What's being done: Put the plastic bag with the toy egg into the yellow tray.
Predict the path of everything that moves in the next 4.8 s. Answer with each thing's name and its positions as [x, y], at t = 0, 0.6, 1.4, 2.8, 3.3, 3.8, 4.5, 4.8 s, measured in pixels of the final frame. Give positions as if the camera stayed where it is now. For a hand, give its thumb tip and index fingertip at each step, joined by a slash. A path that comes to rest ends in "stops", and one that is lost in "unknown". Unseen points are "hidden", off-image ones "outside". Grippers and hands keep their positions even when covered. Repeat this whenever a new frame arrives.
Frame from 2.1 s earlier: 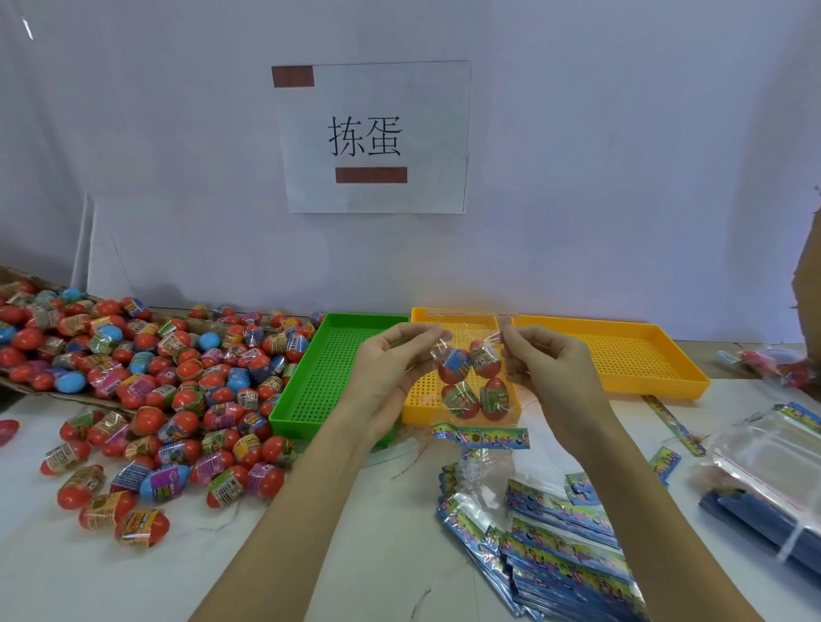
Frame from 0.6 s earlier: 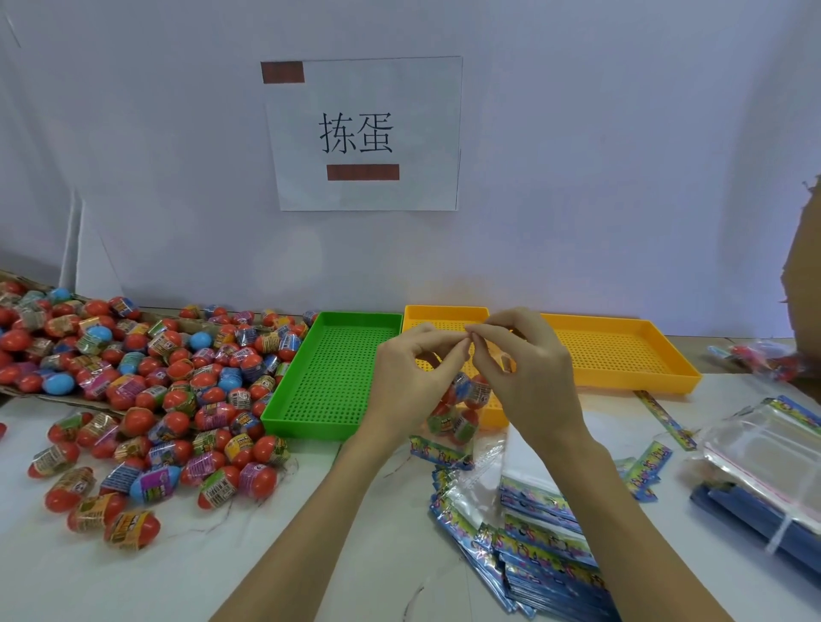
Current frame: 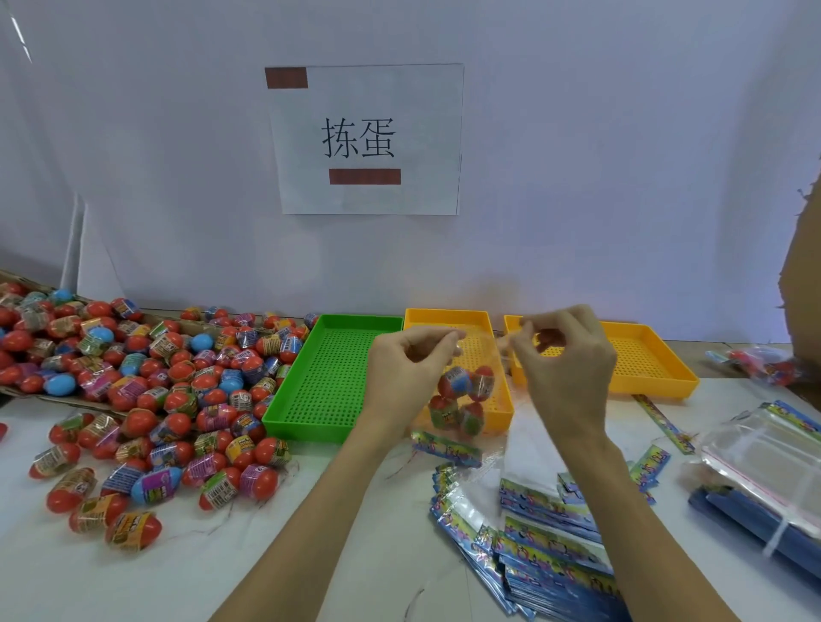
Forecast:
clear bag of four toy eggs: [459, 395] [427, 375] [434, 379] [472, 393] [477, 398] [470, 394] [471, 390] [472, 388]
thin adhesive backing strip: [498, 339] [548, 370] [518, 366] hidden hidden hidden hidden hidden
left hand: [452, 338]/[461, 333] [403, 322]/[411, 312] [412, 324]/[421, 313] [431, 343]/[431, 340] [435, 360]/[436, 345] [427, 356]/[433, 345] [437, 356]/[436, 345] [435, 355]/[435, 344]
right hand: [526, 329]/[526, 328] [558, 338]/[556, 335] [529, 368]/[527, 369] [505, 346]/[496, 345] [512, 353]/[498, 342] [511, 353]/[500, 350] [505, 351]/[495, 344] [502, 349]/[497, 332]

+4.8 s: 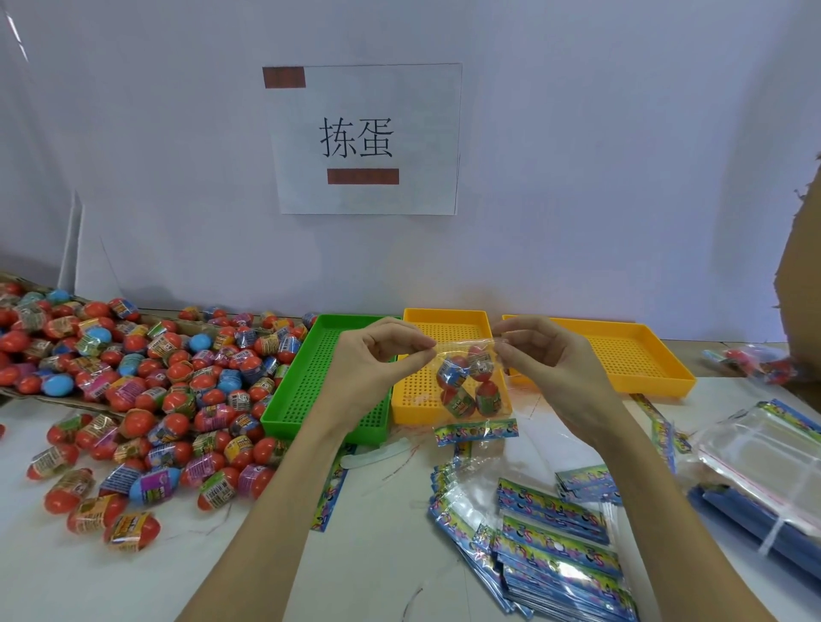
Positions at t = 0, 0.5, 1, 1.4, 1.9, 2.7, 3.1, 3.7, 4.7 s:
clear bag of four toy eggs: [470, 387] [479, 388] [477, 392] [451, 373] [462, 373] [467, 327] [462, 331] [489, 353] [461, 375]
left hand: [433, 355]/[433, 344] [451, 356]/[450, 355] [440, 346]/[441, 335] [427, 335]/[430, 341] [440, 338]/[441, 351] [445, 328]/[446, 321] [452, 376]/[434, 325] [439, 362]/[472, 314] [438, 350]/[443, 339]
right hand: [500, 348]/[495, 332] [496, 339]/[490, 327] [487, 344]/[479, 352] [483, 352]/[476, 353] [500, 344]/[489, 347] [500, 336]/[494, 343] [507, 333]/[502, 352] [491, 331]/[473, 331] [471, 357]/[464, 362]

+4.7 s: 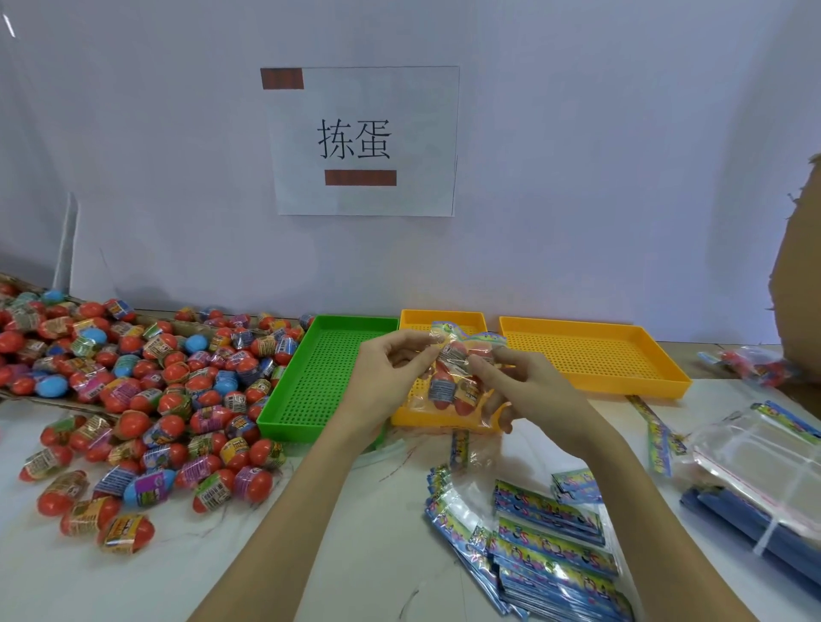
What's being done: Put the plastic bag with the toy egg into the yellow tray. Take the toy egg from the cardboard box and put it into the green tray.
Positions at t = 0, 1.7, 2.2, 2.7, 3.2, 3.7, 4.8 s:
clear bag of four toy eggs: [458, 377] hidden hidden [676, 345] stops
handful of toy eggs: hidden [212, 369] [210, 361] [360, 306] [420, 358] [420, 358] hidden
handful of toy eggs: hidden hidden [212, 466] [212, 466] [212, 466] [229, 426] [374, 323]
right hand: [468, 359]/[461, 363] [207, 341]/[235, 334] [228, 325]/[226, 360] [382, 293]/[366, 294] [356, 309]/[357, 294] [222, 369]/[235, 386] [403, 287]/[378, 311]

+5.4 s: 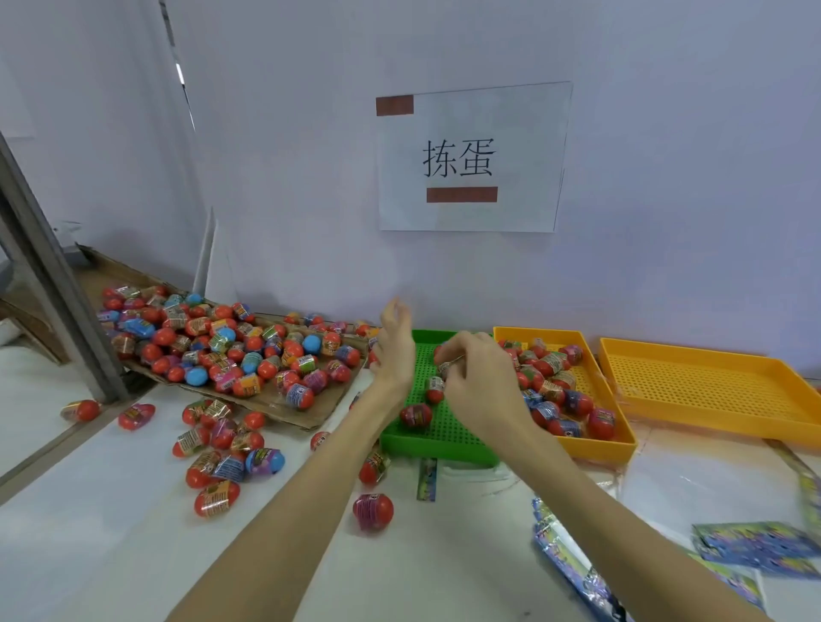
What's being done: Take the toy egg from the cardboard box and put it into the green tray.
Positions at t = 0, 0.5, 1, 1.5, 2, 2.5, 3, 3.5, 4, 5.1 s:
handful of toy eggs: [353, 455] [346, 425] [341, 410] [424, 346] [445, 378] [445, 378] [445, 378] [445, 378] hidden hidden
handful of toy eggs: hidden hidden hidden hidden hidden [321, 358] [309, 358] [341, 368] [463, 352] [474, 366]
left hand: [404, 306]/[403, 296] [363, 368]/[378, 381] [332, 345]/[366, 378] [411, 303]/[447, 323] [385, 420]/[383, 397] [392, 302]/[427, 332] [370, 344]/[318, 311] [371, 374]/[367, 341] [507, 348]/[494, 326] [523, 404]/[515, 406]
right hand: [458, 367]/[436, 362] [314, 502]/[328, 431] [352, 435]/[352, 408] [434, 330]/[427, 318] [426, 369]/[400, 355] [484, 364]/[461, 349] [530, 379]/[510, 360] [540, 379]/[518, 362] [578, 371]/[556, 352] [670, 473]/[673, 447]

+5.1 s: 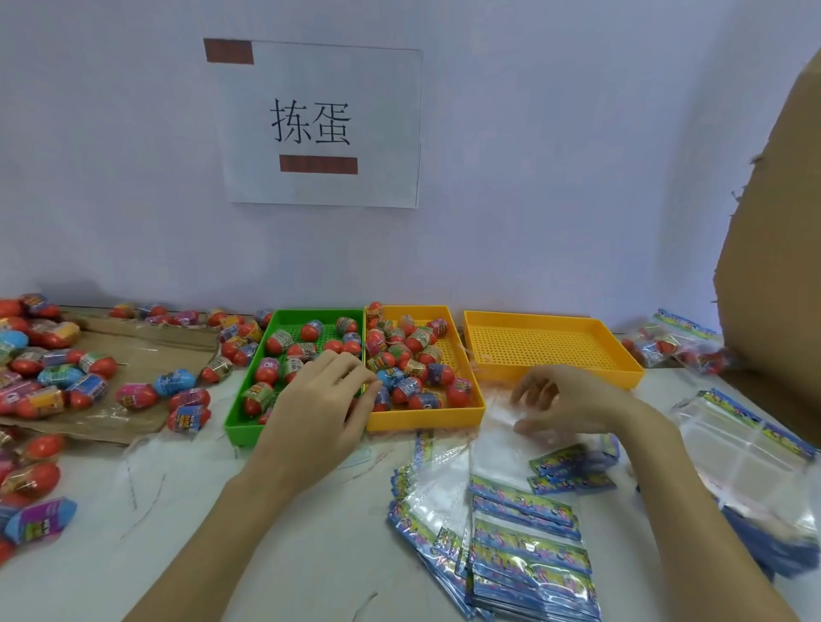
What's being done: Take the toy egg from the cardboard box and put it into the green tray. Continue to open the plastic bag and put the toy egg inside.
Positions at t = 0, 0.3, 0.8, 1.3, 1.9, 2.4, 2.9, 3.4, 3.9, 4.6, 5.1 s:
clear plastic bag with printed header: [545, 436] [552, 430] [418, 372] [397, 401] [378, 394] [409, 362] [408, 371] [396, 404] [392, 384] [404, 385] [408, 382]
left hand: [376, 383]/[373, 385] [375, 389]/[374, 389] [406, 377]/[400, 358] [382, 364]/[404, 380] [393, 363]/[420, 395] [379, 361]/[370, 369] [376, 362]/[381, 378] [383, 386]/[387, 388] [393, 382]/[380, 345] [394, 389]/[381, 339] [404, 415]/[384, 332]
right hand: [513, 428]/[517, 405] [520, 383]/[523, 390] [446, 359]/[429, 364] [448, 344]/[420, 340] [410, 387]/[415, 388] [436, 365]/[445, 383] [449, 353]/[445, 360] [423, 372]/[437, 387] [435, 379]/[432, 385] [420, 381]/[408, 386] [406, 389]/[386, 379]

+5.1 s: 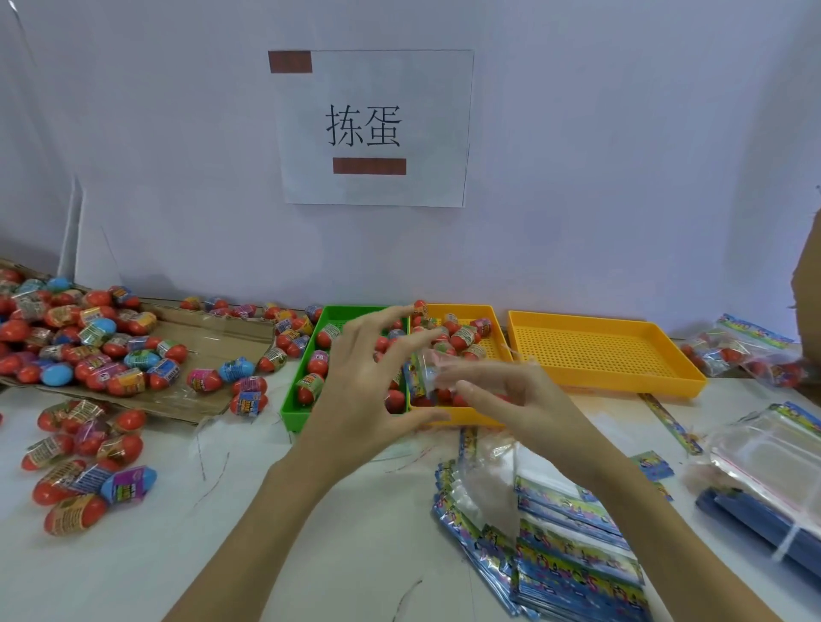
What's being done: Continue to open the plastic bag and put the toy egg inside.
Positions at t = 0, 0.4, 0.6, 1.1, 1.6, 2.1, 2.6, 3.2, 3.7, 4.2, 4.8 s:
clear plastic bag with printed header: [455, 378] [447, 384] [408, 368] [398, 373] [422, 383] [406, 374] [421, 389] [422, 393] [387, 381] [394, 388] [417, 407]
red toy egg with dark blue wrapper: hidden hidden [467, 399] [472, 396] [504, 332] [507, 341] [454, 347] [412, 387] [387, 398] [385, 407] [407, 392]
red toy egg with blue wrapper: hidden hidden hidden hidden [457, 394] [457, 394] [457, 394] [457, 394] [457, 394] [457, 394] [458, 344]
left hand: [451, 410]/[433, 329] [430, 389]/[436, 353] [413, 369]/[402, 342] [414, 368]/[396, 349] [438, 392]/[421, 360] [424, 380]/[401, 355] [449, 391]/[430, 354] [448, 388]/[445, 359] [402, 358]/[386, 337] [417, 368]/[400, 345] [453, 396]/[438, 358]
right hand: [454, 385]/[434, 375] [449, 390]/[422, 381] [512, 336]/[488, 334] [456, 393]/[454, 383] [496, 340]/[500, 312] [500, 342]/[512, 318] [465, 357]/[475, 330] [442, 373]/[427, 374] [478, 361]/[458, 352] [447, 393]/[444, 383] [459, 362]/[462, 329]

